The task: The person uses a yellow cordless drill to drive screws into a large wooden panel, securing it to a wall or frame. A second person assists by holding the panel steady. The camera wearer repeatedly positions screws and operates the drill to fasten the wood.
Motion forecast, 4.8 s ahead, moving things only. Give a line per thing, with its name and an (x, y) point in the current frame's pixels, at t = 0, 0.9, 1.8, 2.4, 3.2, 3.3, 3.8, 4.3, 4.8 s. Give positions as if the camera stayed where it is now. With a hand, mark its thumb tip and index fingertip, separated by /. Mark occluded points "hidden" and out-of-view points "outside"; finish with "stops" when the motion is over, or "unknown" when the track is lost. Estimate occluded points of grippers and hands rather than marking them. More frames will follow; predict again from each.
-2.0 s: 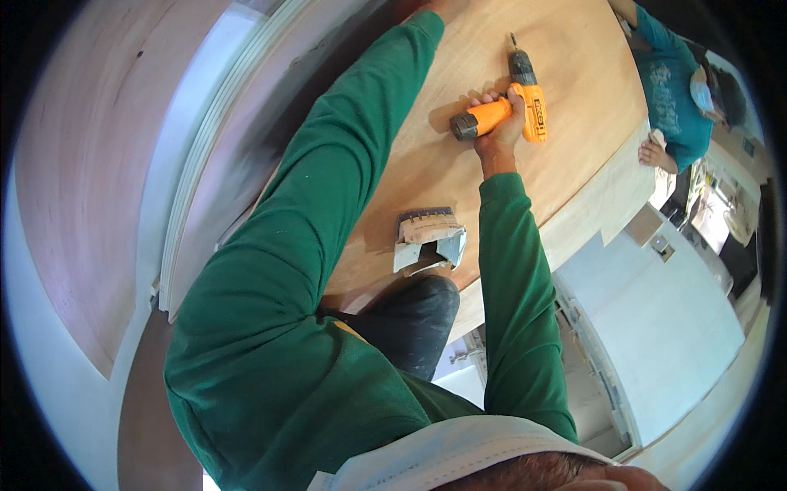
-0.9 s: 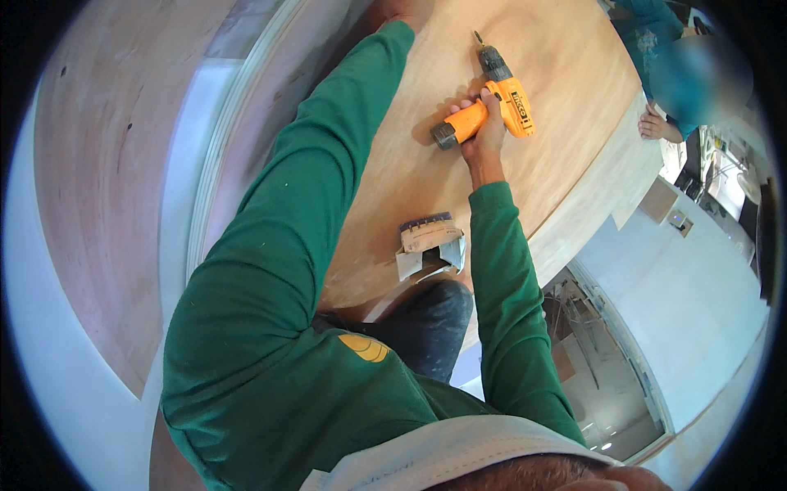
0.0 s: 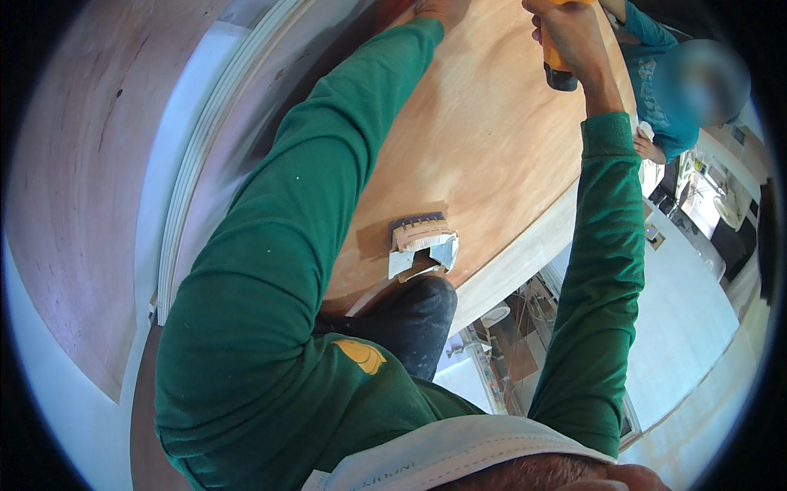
yellow cordless drill: (559, 18) outside (558, 21) (559, 28) outside outside outside stops
left hand: outside outside outside outside outside outside outside (474, 4)/outside (471, 5)/outside

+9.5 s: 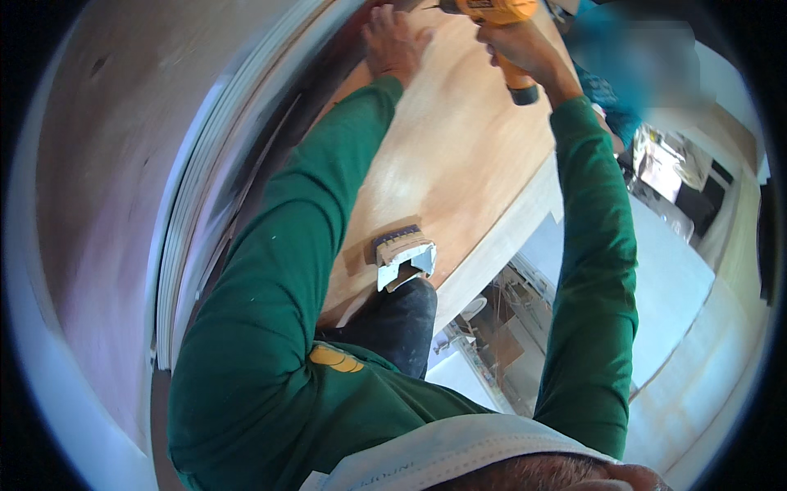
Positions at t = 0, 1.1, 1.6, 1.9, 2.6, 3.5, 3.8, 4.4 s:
yellow cordless drill: (502, 15) (506, 33) (498, 16) (497, 14) (497, 15) (539, 35) (460, 120) (443, 128)
right hand: (476, 33)/(479, 24) (484, 35)/(477, 20) (480, 37)/(481, 29) (479, 37)/(480, 29) (480, 36)/(480, 32) (507, 46)/(511, 39) (450, 129)/(469, 126) (430, 140)/(436, 129)

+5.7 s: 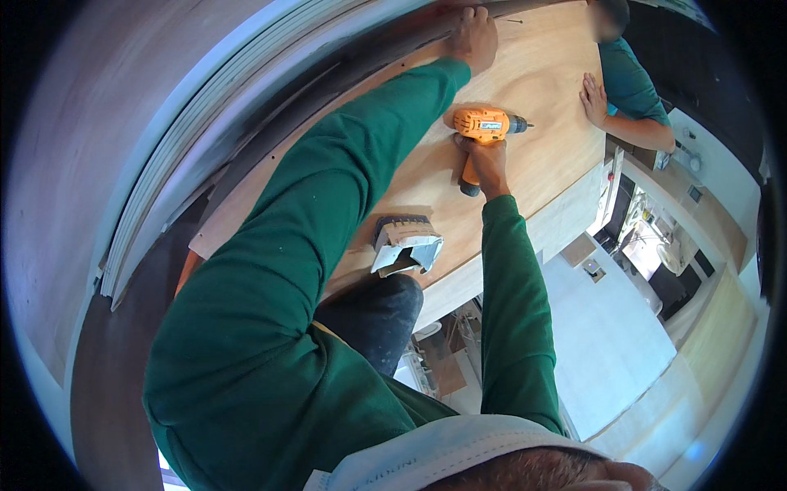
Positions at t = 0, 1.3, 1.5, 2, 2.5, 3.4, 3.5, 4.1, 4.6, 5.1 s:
left hand: (493, 32)/(488, 22) (507, 42)/(491, 10) (514, 42)/(506, 10) (521, 26)/(518, 10) unknown

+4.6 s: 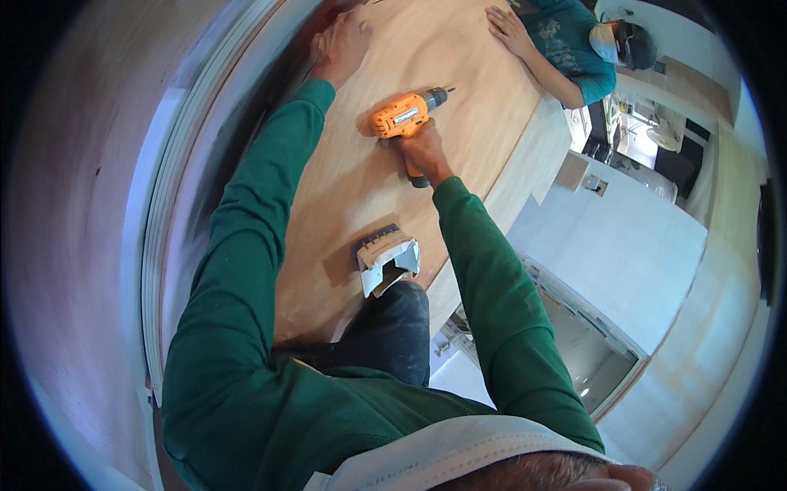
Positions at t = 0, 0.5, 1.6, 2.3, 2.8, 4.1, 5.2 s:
yellow cordless drill: (405, 122) (400, 122) (432, 124) (395, 126) stops
left hand: (368, 26)/(358, 11) (374, 22)/(351, 15) (384, 27)/(347, 15) (388, 26)/(354, 12) (381, 25)/(347, 13) (378, 25)/(344, 12) (267, 189)/(250, 180)
right hand: (387, 137)/(410, 122) (380, 141)/(409, 125) (418, 135)/(439, 123) (389, 145)/(412, 131) (451, 19)/outside (401, 204)/(448, 170) (413, 193)/(440, 171)

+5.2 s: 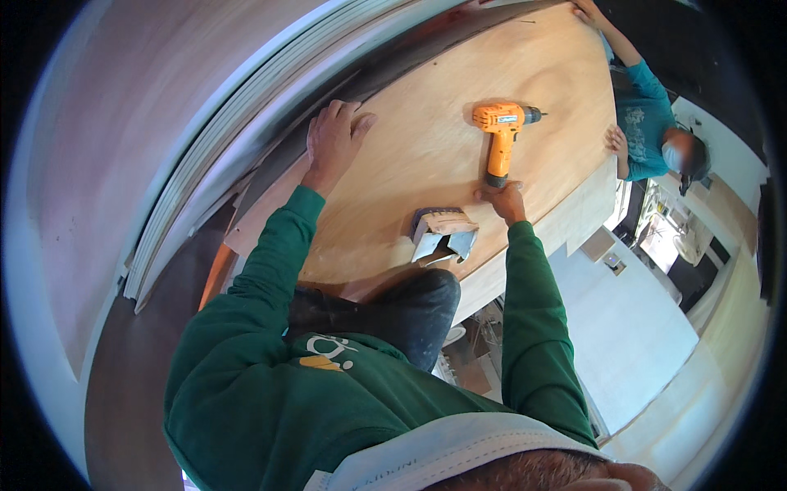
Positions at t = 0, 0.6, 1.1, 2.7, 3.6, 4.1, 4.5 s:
left hand: (371, 119)/(357, 105) (371, 121)/(360, 116) (369, 119)/(353, 113) (377, 119)/(331, 105) (317, 95)/(315, 92) (264, 160)/(267, 170) (287, 137)/(282, 142)
right hand: (476, 193)/(503, 185) (481, 194)/(504, 188) (474, 191)/(517, 187) (486, 216)/(513, 217) (333, 288)/(344, 289) (320, 342)/(326, 341) (312, 347)/(314, 347)

